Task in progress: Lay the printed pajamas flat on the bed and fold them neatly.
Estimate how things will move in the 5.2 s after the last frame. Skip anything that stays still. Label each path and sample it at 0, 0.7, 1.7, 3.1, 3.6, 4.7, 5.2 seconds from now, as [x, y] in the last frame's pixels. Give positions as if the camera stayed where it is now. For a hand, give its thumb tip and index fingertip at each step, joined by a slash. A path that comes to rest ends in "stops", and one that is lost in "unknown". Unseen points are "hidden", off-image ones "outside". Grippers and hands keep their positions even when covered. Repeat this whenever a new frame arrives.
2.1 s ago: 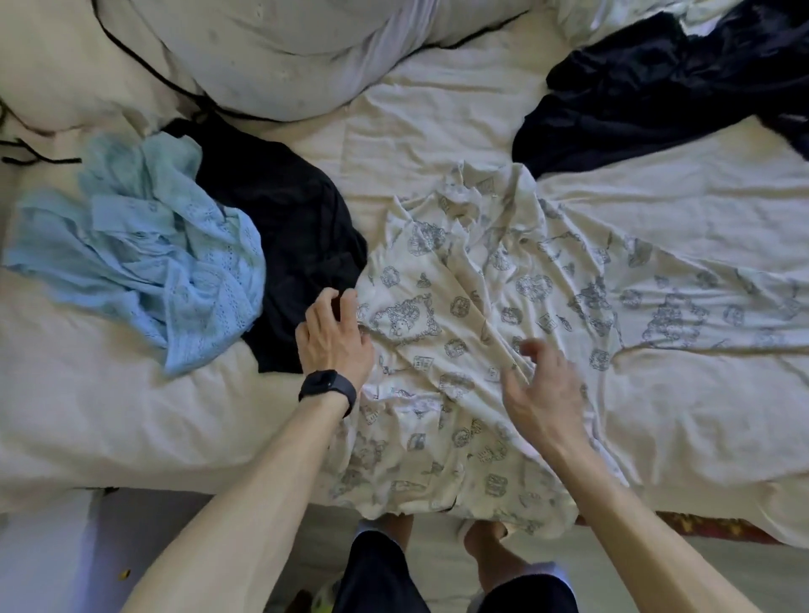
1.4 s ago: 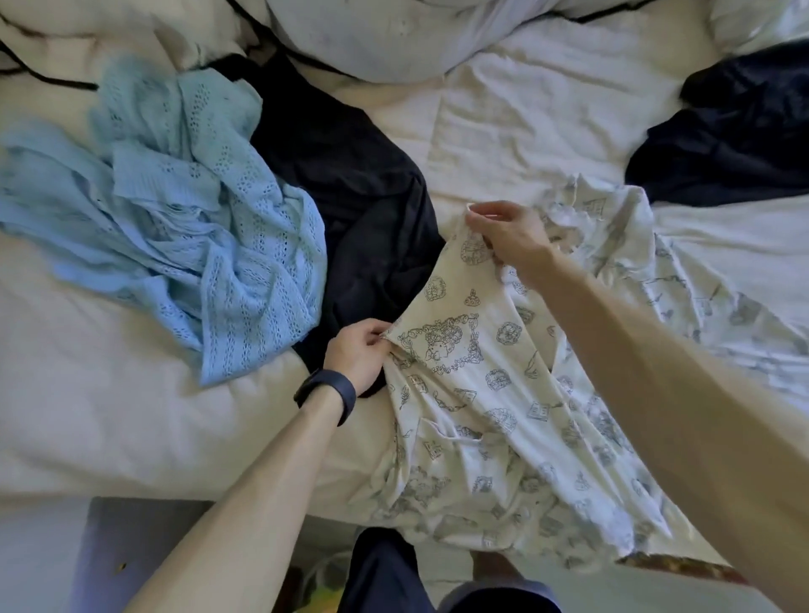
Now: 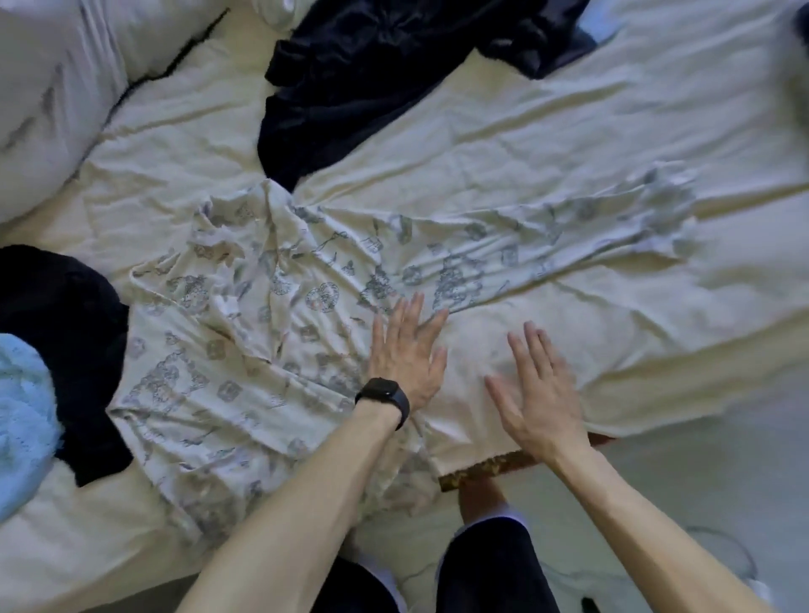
white printed pajama top: [281, 360] [349, 309] [266, 377] [275, 359] [273, 378] [270, 396] [277, 384]
left hand: [440, 344]/[442, 301] [546, 201]/[533, 243] [206, 526]/[204, 514] [282, 339]/[271, 322] [213, 501]/[207, 492] [210, 533]/[195, 541] [221, 548]/[214, 549]
right hand: [488, 376]/[512, 331] [644, 207]/[639, 177] [342, 469]/[352, 427] [325, 391]/[339, 400] [269, 494]/[274, 514] [316, 544]/[331, 541] [402, 484]/[425, 485]

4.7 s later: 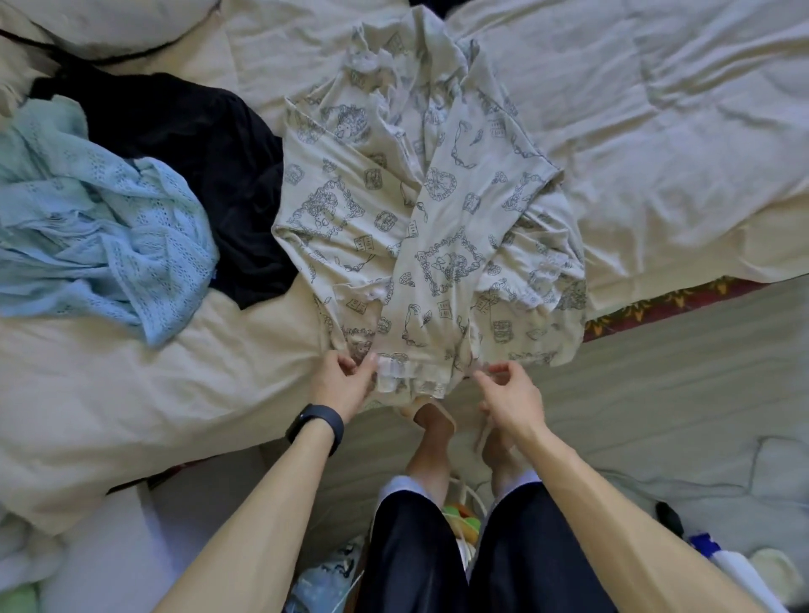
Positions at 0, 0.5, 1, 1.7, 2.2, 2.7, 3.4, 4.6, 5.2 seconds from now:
white printed pajama top: [432, 221] [428, 220] [440, 245] [459, 261] [500, 324] [454, 180] [437, 192] [435, 179] [444, 178]
left hand: [375, 354]/[354, 366] [367, 386]/[356, 391] [342, 412]/[346, 420] [346, 425]/[340, 444] [370, 468]/[343, 462] [266, 182]/[275, 191] [342, 138]/[329, 146] [494, 94]/[482, 107] [465, 69]/[479, 68]
right hand: [476, 369]/[486, 372] [550, 324]/[567, 331] [622, 327]/[618, 335] [675, 343]/[666, 347] [736, 369]/[720, 366] [622, 89]/[617, 90] [480, 95]/[504, 105] [512, 85]/[529, 105] [512, 105]/[536, 114]

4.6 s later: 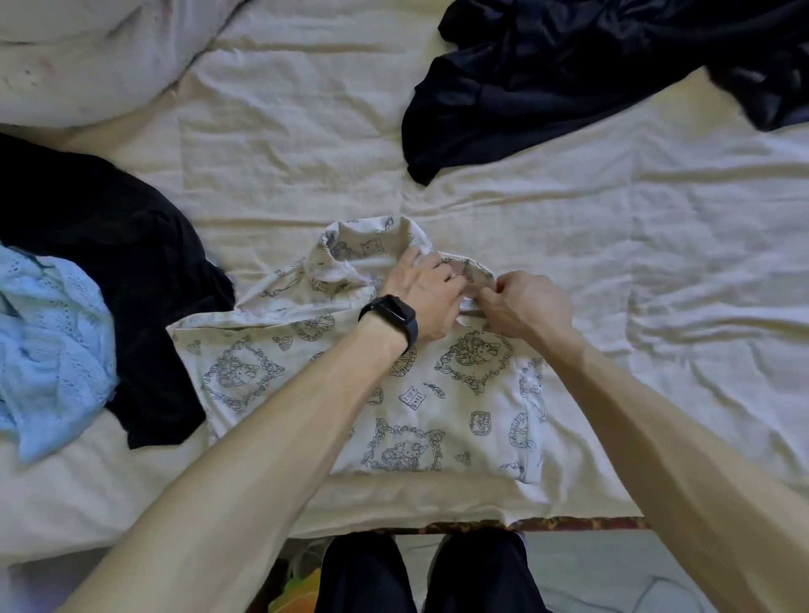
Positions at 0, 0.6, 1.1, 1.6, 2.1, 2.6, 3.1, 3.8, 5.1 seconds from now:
white printed pajama top: [373, 367] [382, 368] [386, 364] [380, 359] [388, 369] [379, 369] [373, 368] [381, 347] [357, 365]
left hand: [461, 294]/[449, 290] [440, 248]/[458, 243] [451, 262]/[464, 243] [453, 326]/[450, 292] [234, 349]/[221, 330] [325, 341]/[327, 295] [337, 308]/[341, 296] [287, 450]/[236, 456] [190, 412]/[174, 408]
right hand: [485, 283]/[497, 310] [480, 303]/[503, 318] [529, 298]/[531, 308] [527, 268]/[530, 278] [517, 319]/[522, 324] [468, 326]/[477, 287] [489, 302]/[476, 289] [352, 432]/[355, 389] [356, 439]/[357, 403]

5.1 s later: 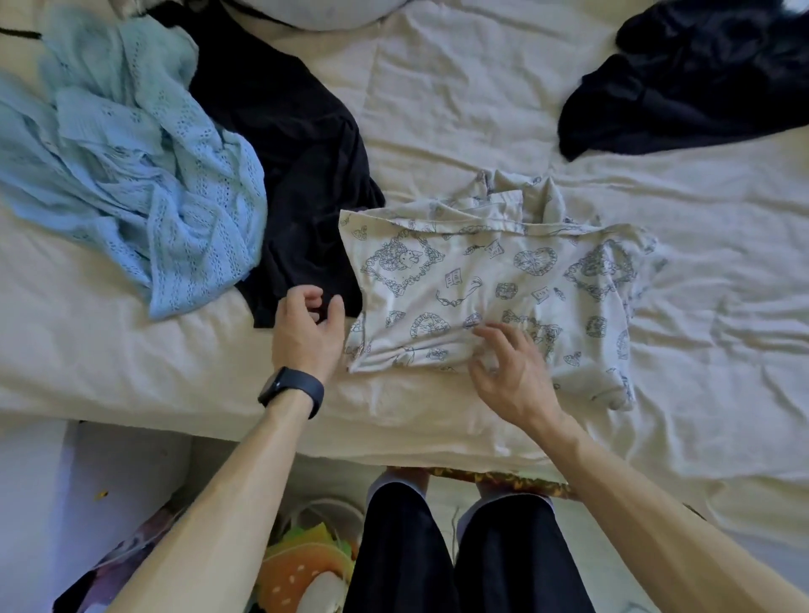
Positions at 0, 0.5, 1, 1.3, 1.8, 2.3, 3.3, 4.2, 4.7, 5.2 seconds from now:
white printed pajama top: [493, 293] [502, 289] [510, 281] [507, 279] [504, 290] [505, 280] [505, 280] [535, 285] [511, 270] [424, 265]
left hand: [337, 299]/[320, 294] [380, 163]/[380, 165] [437, 249]/[414, 211] [414, 318]/[366, 300] [319, 320]/[324, 328] [492, 328]/[498, 283] [549, 360]/[550, 316] [598, 328]/[590, 354] [608, 317]/[598, 332] [389, 281]/[401, 278]
right hand: [474, 360]/[476, 331] [663, 239]/[648, 263] [644, 281]/[675, 286] [628, 379]/[615, 400] [647, 399]/[643, 400] [499, 321]/[512, 283] [580, 345]/[593, 305] [693, 349]/[687, 342] [628, 268]/[625, 274] [486, 182]/[487, 181]

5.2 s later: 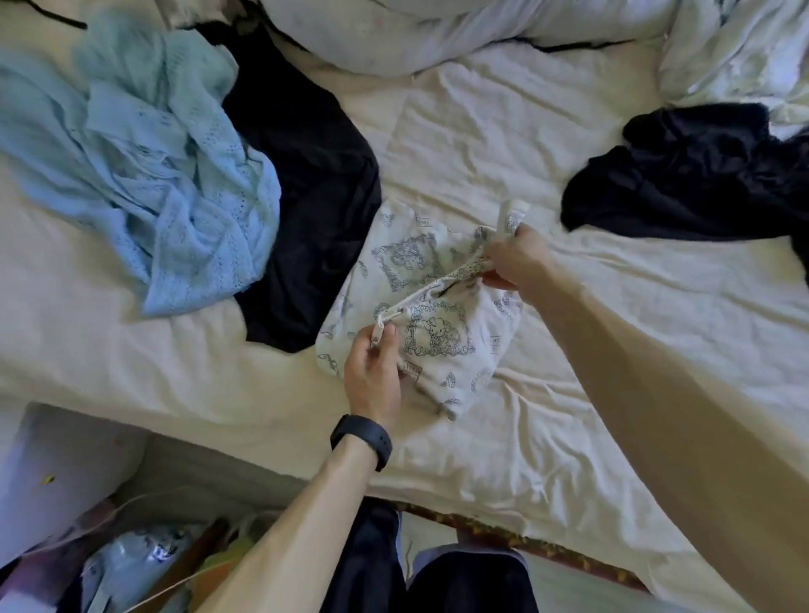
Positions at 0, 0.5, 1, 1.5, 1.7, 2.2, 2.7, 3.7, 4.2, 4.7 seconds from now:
white printed pajama top: [423, 310] [401, 315] [430, 300] [430, 306] [467, 327] [472, 382] [476, 378] [469, 390] [470, 486] [492, 477]
left hand: [390, 323]/[401, 322] [328, 352]/[329, 362] [423, 301]/[428, 251] [439, 308]/[449, 270] [425, 360]/[381, 325] [433, 452]/[414, 434] [487, 429]/[490, 377] [406, 451]/[401, 439] [401, 553]/[370, 530] [440, 518]/[422, 482]
right hand: [492, 241]/[494, 239] [370, 234]/[395, 235] [447, 348]/[481, 346] [441, 388]/[454, 390] [495, 417]/[505, 420] [510, 470]/[510, 463] [500, 391]/[519, 353] [509, 472]/[506, 470] [519, 571]/[534, 566] [550, 552]/[557, 508]

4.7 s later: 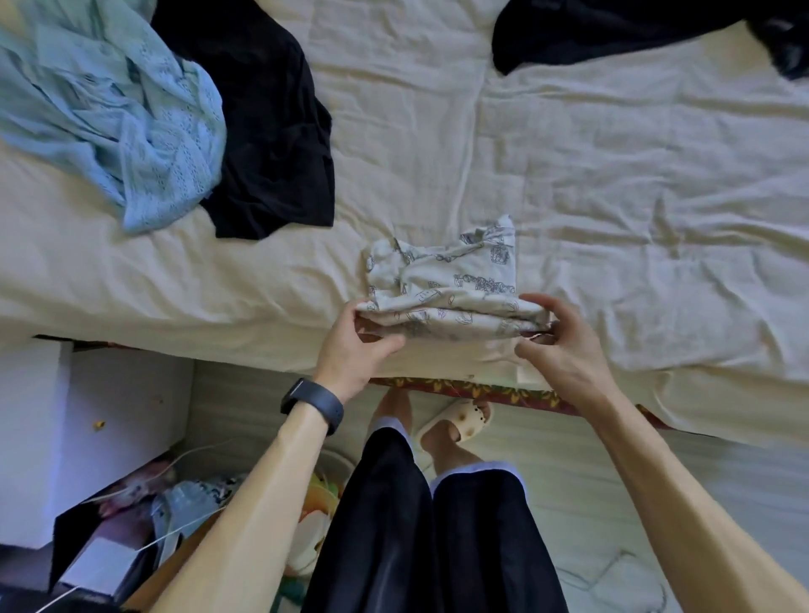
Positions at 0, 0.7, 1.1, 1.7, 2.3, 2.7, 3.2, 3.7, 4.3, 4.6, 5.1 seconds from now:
white printed pajama top: [445, 288] [438, 262] [439, 258] [442, 259] [444, 260] [701, 274] hidden outside outside outside outside
left hand: [402, 332]/[383, 309] [372, 225]/[366, 247] [455, 282]/[461, 242] [401, 242]/[365, 218] [398, 254]/[383, 237] [627, 224]/[613, 178] unknown
right hand: [513, 344]/[513, 303] [499, 207]/[507, 223] [467, 262]/[476, 229] [496, 244]/[519, 236] [499, 257]/[504, 233] [790, 324]/outside unknown

